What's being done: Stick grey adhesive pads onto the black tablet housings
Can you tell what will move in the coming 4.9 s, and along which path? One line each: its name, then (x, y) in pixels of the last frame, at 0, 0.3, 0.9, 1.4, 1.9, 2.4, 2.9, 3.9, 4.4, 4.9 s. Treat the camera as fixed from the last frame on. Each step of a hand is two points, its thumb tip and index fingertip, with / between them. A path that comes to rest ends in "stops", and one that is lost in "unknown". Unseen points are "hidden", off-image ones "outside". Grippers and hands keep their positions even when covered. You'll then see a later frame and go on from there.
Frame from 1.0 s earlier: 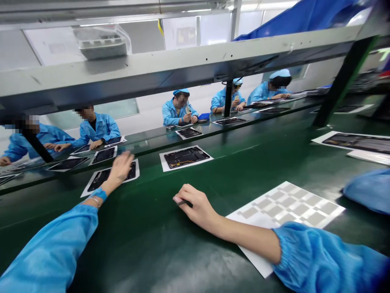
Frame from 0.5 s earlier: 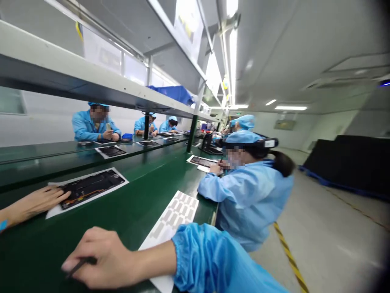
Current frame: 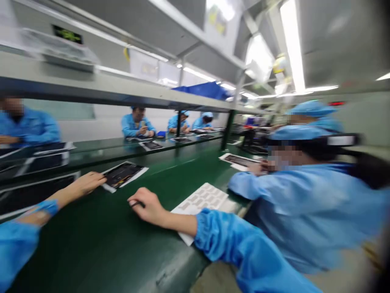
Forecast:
black tablet housing on white liner sheet: (123, 174) (119, 179) (96, 216) outside stops
black tweezers: (138, 203) (136, 208) (178, 199) (218, 191) (188, 206) (178, 207) (178, 206) (178, 192) (121, 208) (124, 209)
grey adhesive pad: hidden hidden hidden hidden hidden hidden hidden (169, 205) (113, 233) (117, 236)
left hand: (95, 183)/(106, 185) (98, 193)/(106, 189) (85, 220)/(88, 223) (187, 281)/(182, 266) (166, 262)/(178, 245) (166, 253)/(178, 240) (167, 253)/(178, 240) (157, 239)/(164, 224) (100, 243)/(107, 243) (97, 247)/(109, 246)
right hand: (130, 205)/(128, 208) (132, 206)/(129, 212) (139, 189)/(135, 188) (211, 189)/(208, 189) (184, 204)/(182, 211) (173, 206)/(176, 213) (171, 206)/(176, 214) (174, 187)/(176, 192) (112, 206)/(124, 216) (114, 210)/(130, 219)

